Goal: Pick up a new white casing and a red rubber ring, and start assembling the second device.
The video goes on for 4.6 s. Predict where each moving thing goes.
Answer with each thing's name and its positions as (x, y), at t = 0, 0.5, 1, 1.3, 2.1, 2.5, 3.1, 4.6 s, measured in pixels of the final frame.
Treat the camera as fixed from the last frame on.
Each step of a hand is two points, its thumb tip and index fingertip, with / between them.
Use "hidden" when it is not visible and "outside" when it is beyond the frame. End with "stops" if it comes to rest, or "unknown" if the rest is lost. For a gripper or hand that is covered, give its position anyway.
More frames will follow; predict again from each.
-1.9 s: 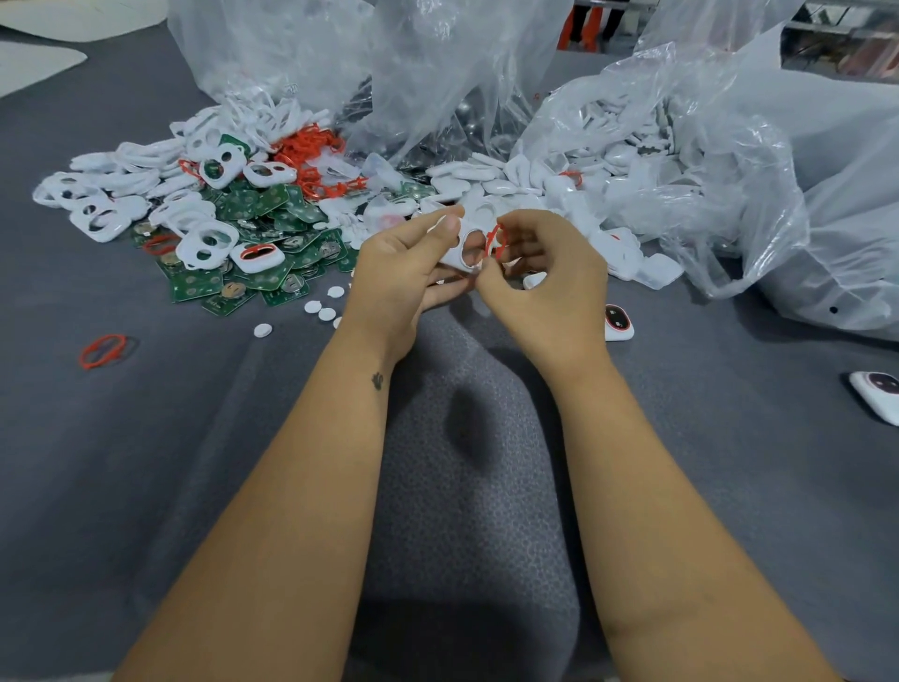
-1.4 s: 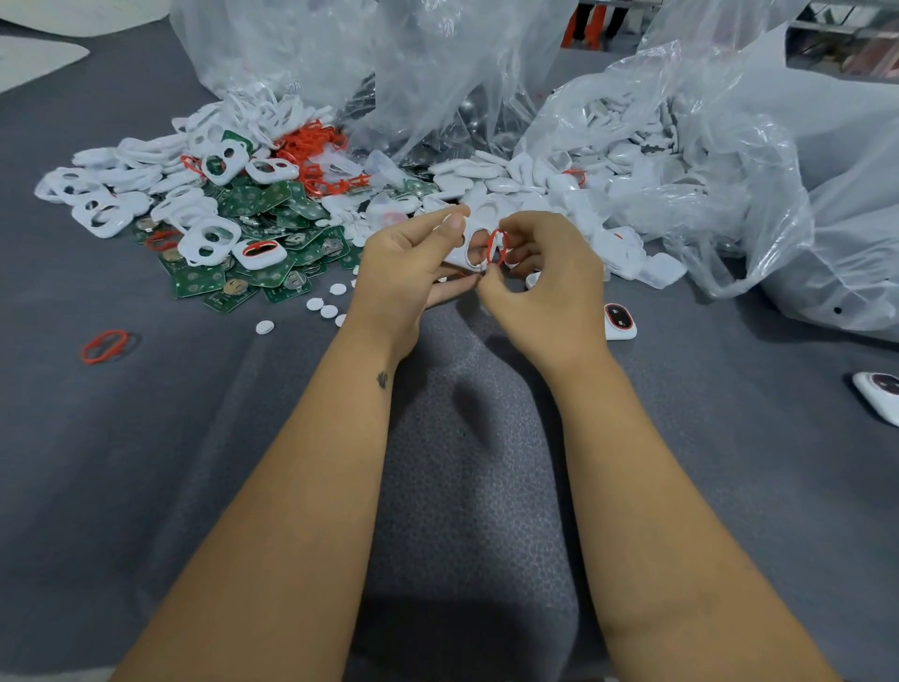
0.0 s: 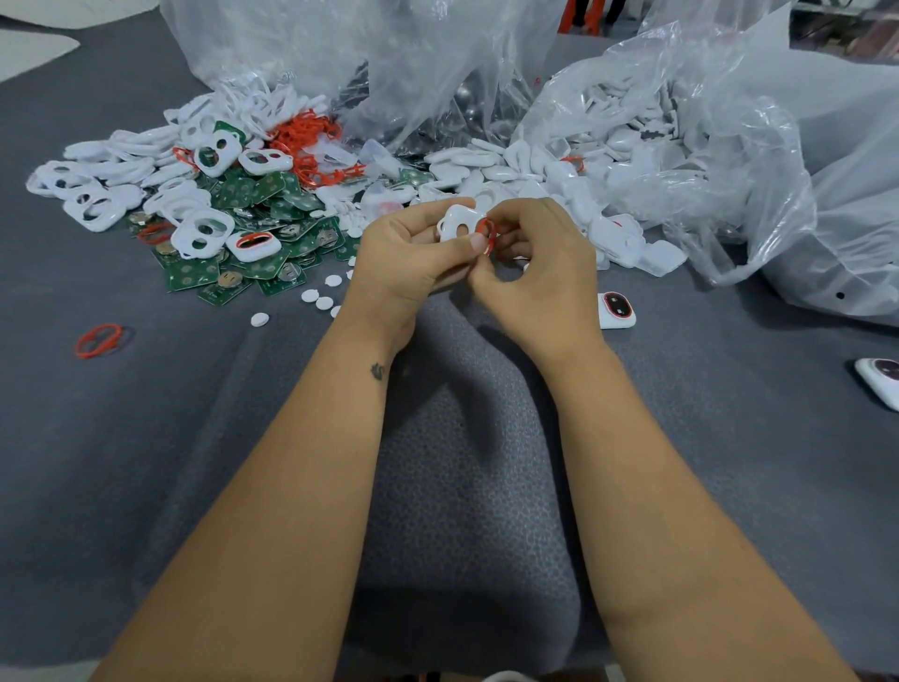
left hand: (481, 247)/(476, 211) (472, 245)/(471, 211) (486, 242)/(481, 213) (481, 241)/(478, 210) (467, 228)/(466, 201) (472, 231)/(474, 199) (472, 235)/(481, 210) (460, 219)/(465, 197)
right hand: (483, 254)/(487, 226) (490, 241)/(479, 227) (504, 232)/(497, 228) (499, 236)/(489, 237) (495, 234)/(487, 216) (496, 227)/(483, 224) (495, 224)/(479, 234) (511, 205)/(482, 230)

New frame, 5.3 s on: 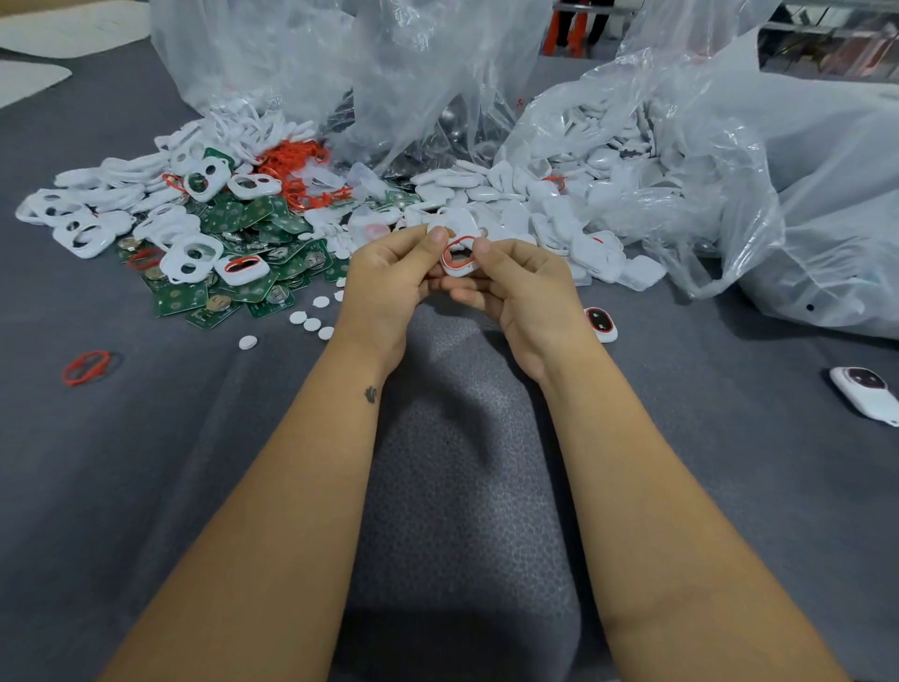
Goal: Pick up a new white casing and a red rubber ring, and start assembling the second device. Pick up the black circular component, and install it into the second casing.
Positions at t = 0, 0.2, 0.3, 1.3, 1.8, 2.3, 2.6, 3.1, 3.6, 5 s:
white plastic casing: (455, 249) (459, 251) (463, 250) (471, 226) (455, 228) (427, 240) (338, 210) (324, 217) (348, 229) (230, 186)
red rubber ring: (458, 255) (463, 255) (468, 257) (476, 240) (458, 239) (432, 252) (348, 222) (336, 225) (354, 239) (246, 203)
left hand: (441, 237)/(461, 248) (443, 238)/(465, 250) (448, 241)/(470, 247) (473, 258)/(476, 213) (452, 252)/(456, 223) (419, 229)/(440, 240) (327, 205)/(359, 213) (337, 227)/(342, 214) (342, 239)/(355, 223) (244, 183)/(240, 167)
right hand: (472, 245)/(464, 260) (474, 246)/(472, 262) (477, 246)/(474, 262) (482, 237)/(468, 241) (472, 253)/(457, 247) (458, 271)/(439, 241) (461, 271)/(445, 251) (420, 298)/(427, 274) (406, 305)/(403, 271) (430, 293)/(417, 276)

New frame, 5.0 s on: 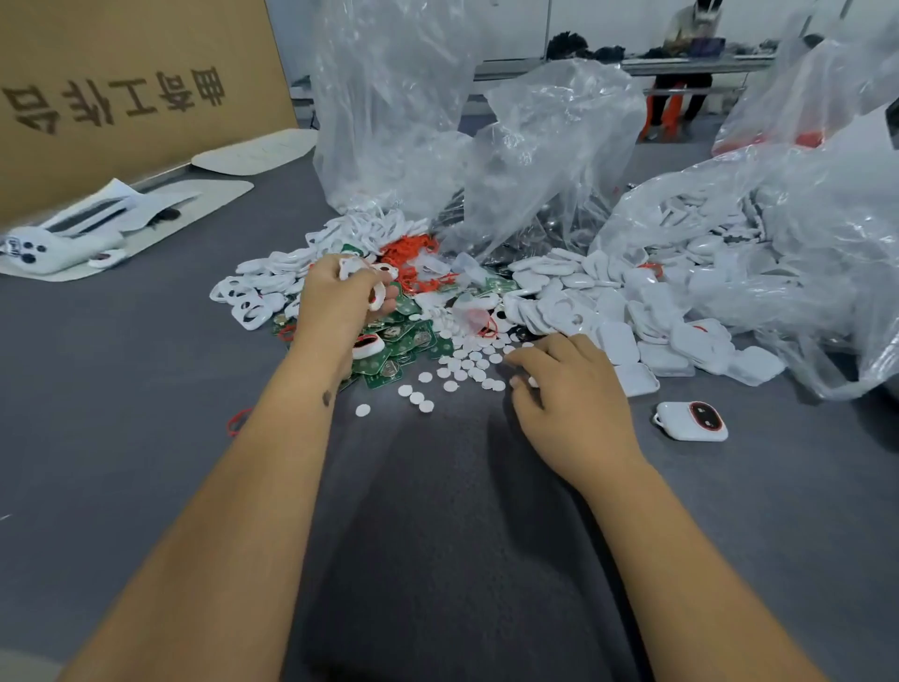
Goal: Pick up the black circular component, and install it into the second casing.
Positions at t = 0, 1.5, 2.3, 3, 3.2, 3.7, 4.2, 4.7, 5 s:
white plastic casing: (364, 281) (462, 310) (509, 318) (524, 321) (524, 322) (531, 332) (529, 334) (533, 332) (539, 339)
red rubber ring: (374, 294) hidden (519, 326) (533, 331) (533, 331) (542, 332) (541, 335) (545, 333) (547, 348)
black oval component: hidden hidden (575, 329) (565, 323) (565, 326) (576, 330) (578, 335) (569, 337) (553, 351)
left hand: (374, 278)/(373, 266) (473, 318)/(466, 308) (513, 323)/(519, 311) (530, 328)/(538, 316) (527, 326)/(538, 318) (533, 340)/(539, 320) (520, 336)/(542, 325) (522, 330)/(537, 314) (529, 332)/(544, 320)
right hand: (523, 377)/(512, 359) (528, 327)/(535, 324) (580, 338)/(586, 321) (572, 340)/(578, 317) (571, 341)/(575, 319) (580, 336)/(578, 323) (582, 337)/(585, 327) (575, 340)/(580, 325) (566, 339)/(563, 336)

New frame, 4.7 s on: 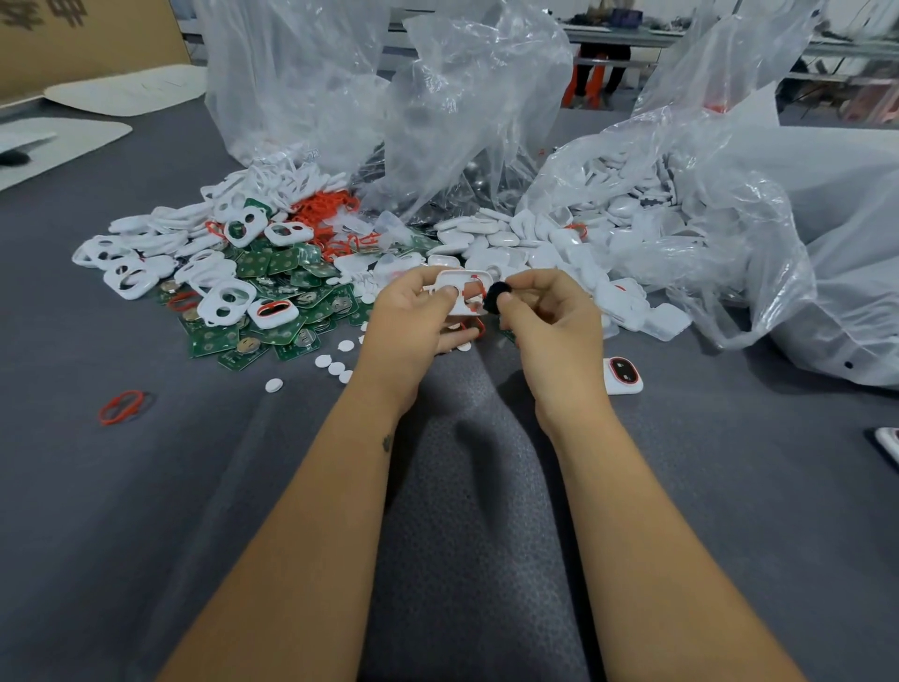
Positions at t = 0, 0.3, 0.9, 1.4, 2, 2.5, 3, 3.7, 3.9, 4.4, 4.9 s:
white plastic casing: (461, 293) (468, 300) (479, 299) (477, 300) (459, 298) (461, 286) (481, 290) (299, 241) (228, 233) (283, 232) (317, 223)
red rubber ring: (473, 294) (476, 309) (490, 303) (484, 303) (470, 305) (467, 297) (402, 281) (305, 256) (234, 245) (289, 241) (322, 234)
black oval component: (497, 297) (482, 312) (491, 303) (483, 303) (470, 305) (467, 297) (402, 281) (305, 256) (234, 245) (289, 241) (322, 234)
left hand: (450, 292)/(465, 274) (457, 294)/(471, 280) (471, 296)/(488, 284) (468, 301)/(480, 277) (464, 305)/(470, 283) (460, 295)/(456, 265) (468, 305)/(479, 266) (299, 249)/(311, 247) (222, 237)/(236, 236) (278, 232)/(265, 252) (312, 223)/(312, 228)
right hand: (504, 299)/(508, 283) (494, 299)/(491, 295) (507, 293)/(503, 289) (491, 293)/(508, 283) (495, 302)/(479, 289) (481, 305)/(480, 303) (485, 300)/(475, 294) (446, 318)/(439, 302) (448, 319)/(440, 308) (446, 322)/(434, 321) (445, 322)/(433, 329)

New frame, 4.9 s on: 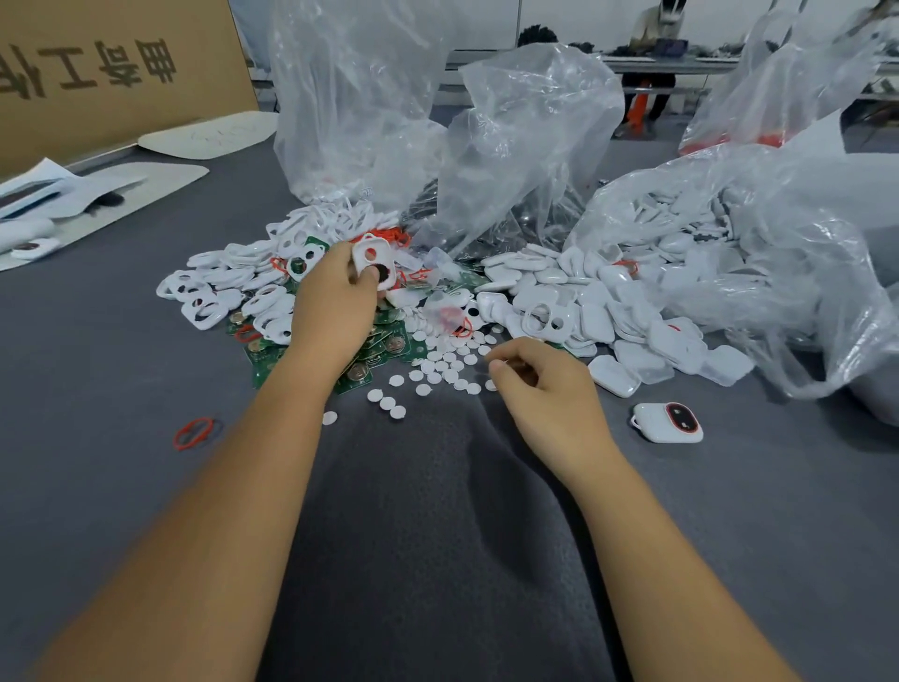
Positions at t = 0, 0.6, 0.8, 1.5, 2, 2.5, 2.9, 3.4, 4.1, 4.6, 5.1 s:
white plastic casing: (374, 263) (358, 262) (351, 261) (497, 311) (511, 335) (512, 338) (517, 343) (519, 346) (529, 330) (535, 335) (539, 340)
red rubber ring: (378, 273) (367, 266) (361, 266) (508, 321) (518, 345) (519, 348) (522, 353) (521, 356) (533, 339) stops
black oval component: (378, 273) (367, 266) (361, 266) (508, 321) (518, 345) (519, 348) (522, 353) (521, 356) (532, 338) (533, 342) (535, 346)
left hand: (370, 263)/(369, 267) (359, 265)/(364, 259) (353, 264)/(359, 267) (495, 317)/(507, 304) (511, 340)/(517, 321) (514, 343)/(522, 325) (515, 348)/(529, 329) (510, 348)/(534, 332) (519, 347)/(535, 314) (499, 326)/(510, 305) (517, 330)/(515, 303)
right hand: (495, 362)/(483, 368) (515, 309)/(494, 299) (470, 334)/(470, 345) (548, 342)/(548, 325) (560, 335)/(557, 321) (564, 336)/(555, 323) (554, 336)/(556, 323) (560, 335)/(560, 319) (518, 349)/(527, 349) (545, 340)/(547, 356) (546, 341)/(553, 355)

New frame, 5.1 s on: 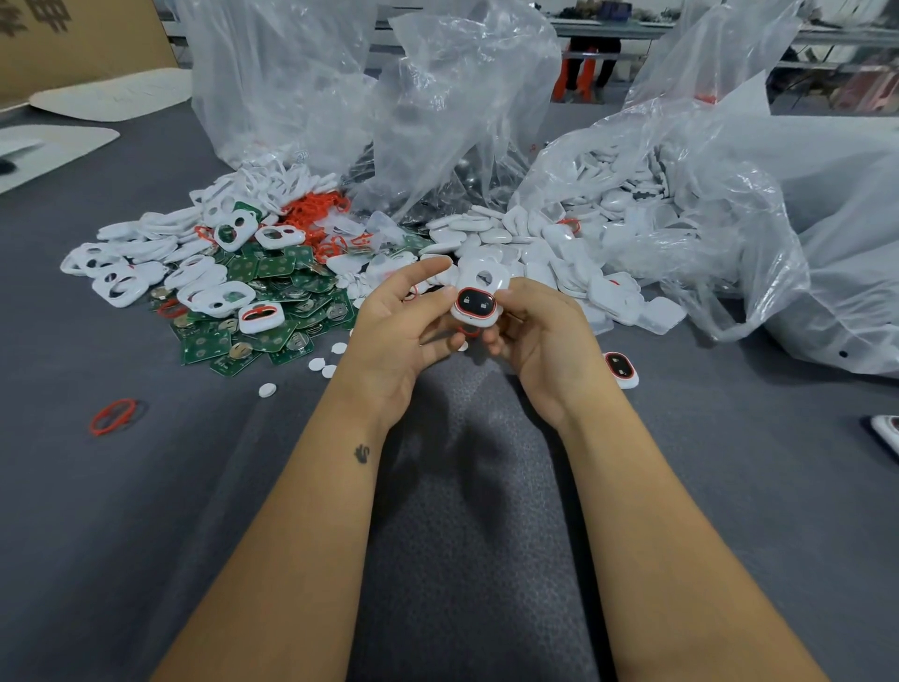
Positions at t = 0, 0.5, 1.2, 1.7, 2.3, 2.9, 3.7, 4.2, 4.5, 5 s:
white plastic casing: (479, 295) (485, 292) (453, 293) (463, 306) (471, 312) (468, 308) (467, 310) (474, 311) stops
red rubber ring: (476, 302) (482, 299) (458, 306) (467, 317) (472, 325) (469, 320) (469, 321) (475, 323) stops
black oval component: (476, 302) (482, 299) (458, 306) (467, 317) (473, 325) (469, 320) (469, 321) (475, 323) (477, 325) (482, 324)
small white round button: hidden hidden hidden (491, 293) (492, 288) (500, 293) (509, 284) (481, 297) stops
left hand: (457, 288)/(455, 260) (452, 291)/(455, 261) (455, 311)/(471, 280) (460, 322)/(478, 286) (469, 321)/(485, 295) (467, 318)/(479, 291) (463, 320)/(475, 293) (472, 320)/(490, 294) stops
right hand: (487, 296)/(491, 308) (496, 295)/(497, 304) (481, 314)/(458, 297) (495, 301)/(486, 285) (495, 293)/(492, 284) (493, 302)/(494, 276) (512, 287)/(512, 277) (489, 299)/(486, 291) stops

